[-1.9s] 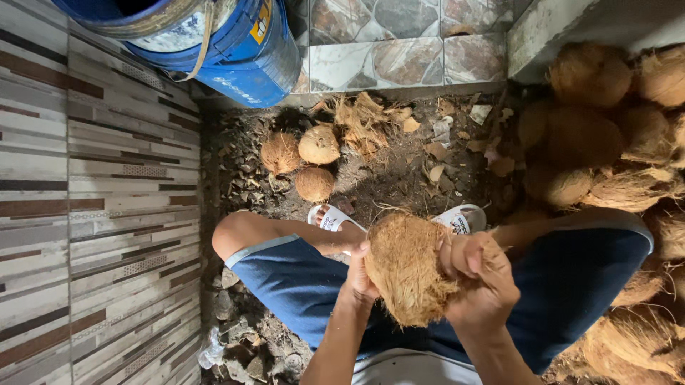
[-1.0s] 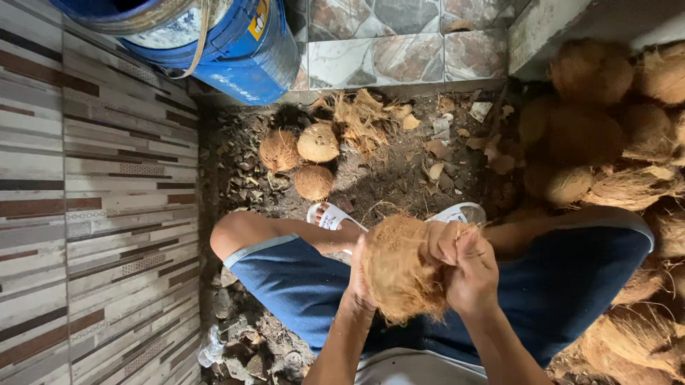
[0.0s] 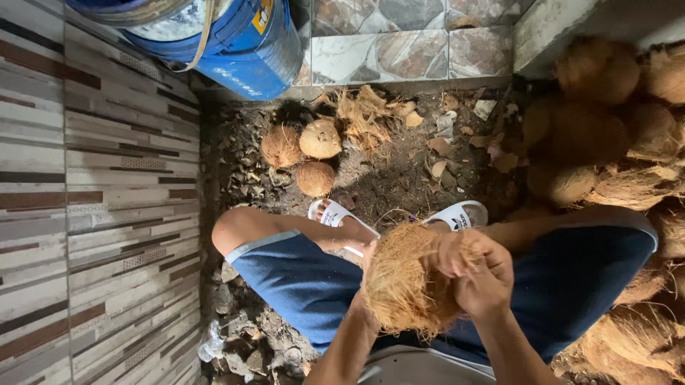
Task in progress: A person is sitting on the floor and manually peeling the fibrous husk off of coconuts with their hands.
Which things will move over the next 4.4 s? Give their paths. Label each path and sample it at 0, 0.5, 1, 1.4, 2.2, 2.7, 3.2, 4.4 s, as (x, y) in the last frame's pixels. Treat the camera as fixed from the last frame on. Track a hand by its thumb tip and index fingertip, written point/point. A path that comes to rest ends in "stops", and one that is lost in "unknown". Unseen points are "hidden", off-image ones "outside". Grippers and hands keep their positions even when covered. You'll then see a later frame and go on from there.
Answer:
large fibrous coconut: (409, 280) (414, 274) (407, 260) (406, 254) (400, 234) (404, 244) (401, 238) (399, 240)
tuft of coconut husk fibre: hidden hidden hidden (489, 227) (471, 236) (493, 233) (470, 209) (458, 216)
right hand: (470, 255)/(459, 281) (494, 248)/(503, 261) (449, 249)/(446, 209) (485, 222)/(463, 253) (453, 219)/(448, 242) (485, 226)/(467, 265) (455, 220)/(439, 220) (458, 232)/(443, 257)

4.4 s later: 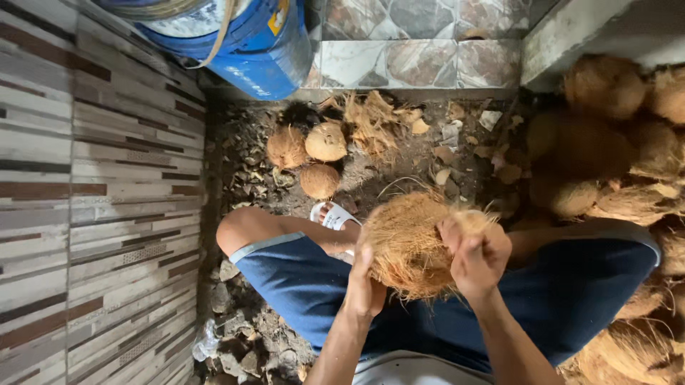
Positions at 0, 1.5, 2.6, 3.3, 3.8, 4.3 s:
large fibrous coconut: (411, 245) (401, 242) (392, 238) (388, 226) (413, 238) (392, 243)
tuft of coconut husk fibre: (473, 225) (528, 179) (531, 165) (440, 172) (419, 175) (408, 167)
left hand: (370, 248)/(377, 222) (360, 237)/(382, 223) (337, 233)/(361, 217) (360, 228)/(352, 198) (350, 191)/(354, 184) (375, 194)/(379, 192)
right hand: (474, 240)/(456, 265) (503, 220)/(500, 240) (523, 202)/(496, 200) (438, 198)/(440, 198) (424, 200)/(418, 206) (407, 178)/(405, 179)

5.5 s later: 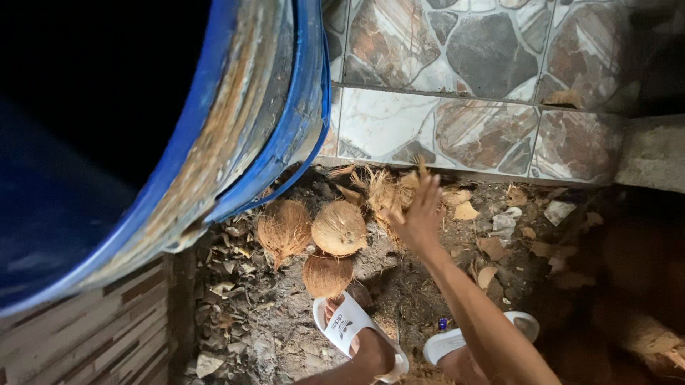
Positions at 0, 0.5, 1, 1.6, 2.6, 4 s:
tuft of coconut husk fibre: (421, 171) (414, 187) (414, 188) (414, 188) (414, 188) hidden
right hand: (388, 218)/(424, 176) (411, 212)/(413, 189) outside/(471, 375) outside outside outside

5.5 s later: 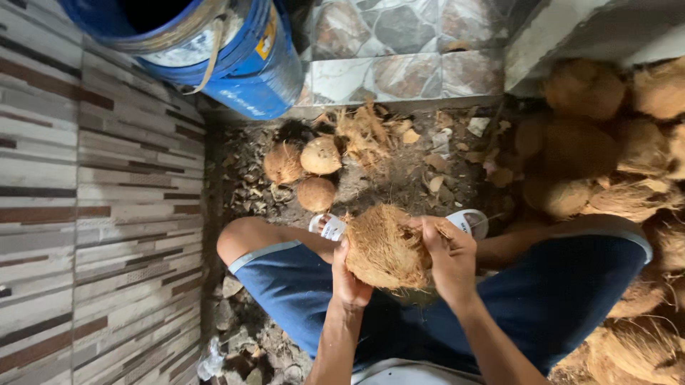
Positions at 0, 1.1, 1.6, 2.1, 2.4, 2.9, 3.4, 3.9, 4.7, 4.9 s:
large fibrous coconut: (387, 248) (381, 249) (375, 246) (381, 252) (385, 248) (395, 256) (398, 256) (400, 261) stops
tuft of coconut husk fibre: (442, 229) (444, 218) (419, 242) (437, 246) (445, 230) hidden hidden hidden hidden hidden
left hand: (344, 236)/(365, 228) (338, 238)/(362, 231) (333, 240)/(354, 231) (337, 243)/(359, 234) (340, 243)/(365, 232) (365, 245)/(378, 242) (381, 246)/(383, 239) (385, 243)/(366, 230) (376, 250)/(379, 246) (383, 253)/(385, 246)
right hand: (427, 228)/(411, 229) (429, 222)/(421, 229) (421, 259)/(401, 231) (420, 227)/(400, 231) (438, 215)/(418, 233) (419, 235)/(410, 261) (453, 224)/(446, 255) (467, 218)/(458, 248) (445, 240)/(440, 267) (471, 222)/(461, 255)

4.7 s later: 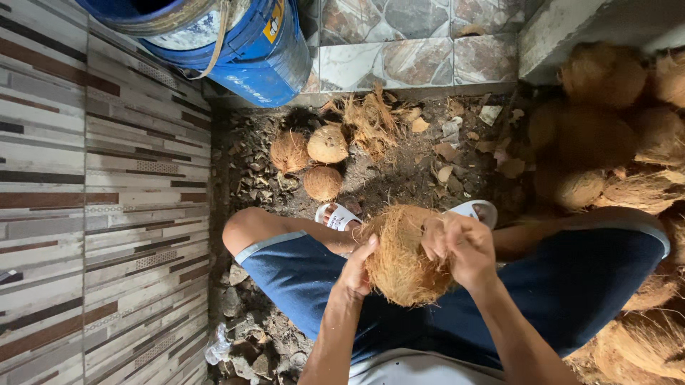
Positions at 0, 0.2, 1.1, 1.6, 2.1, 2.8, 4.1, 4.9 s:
large fibrous coconut: (408, 255) (409, 252) (394, 240) (399, 248) (400, 245) (399, 251) (390, 252) (385, 258)
tuft of coconut husk fibre: hidden hidden (418, 221) (439, 205) (448, 183) (449, 181) (503, 184) (592, 142)
left hand: (382, 239)/(385, 236) (389, 242)/(391, 236) (367, 227)/(381, 222) (371, 238)/(384, 228) (370, 236)/(386, 227) (367, 238)/(382, 232) (364, 233)/(386, 232) (350, 240)/(375, 239)
right hand: (455, 229)/(448, 257) (482, 210)/(471, 245) (416, 242)/(408, 211) (437, 210)/(425, 225) (447, 199)/(436, 209) (438, 190)/(435, 206) (488, 197)/(479, 211) (558, 161)/(560, 160)

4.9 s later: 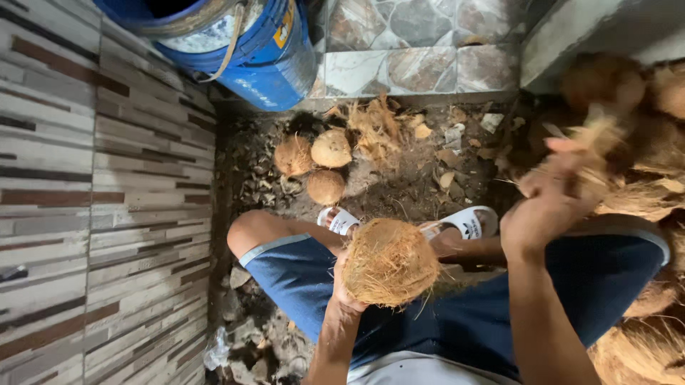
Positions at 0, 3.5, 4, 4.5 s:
large fibrous coconut: (389, 262) hidden (386, 213) (409, 240)
tuft of coconut husk fibre: (592, 148) (378, 121) stops
right hand: (560, 166)/(561, 164) (398, 129)/(407, 116) (409, 225)/(417, 188) (450, 244)/(437, 214)

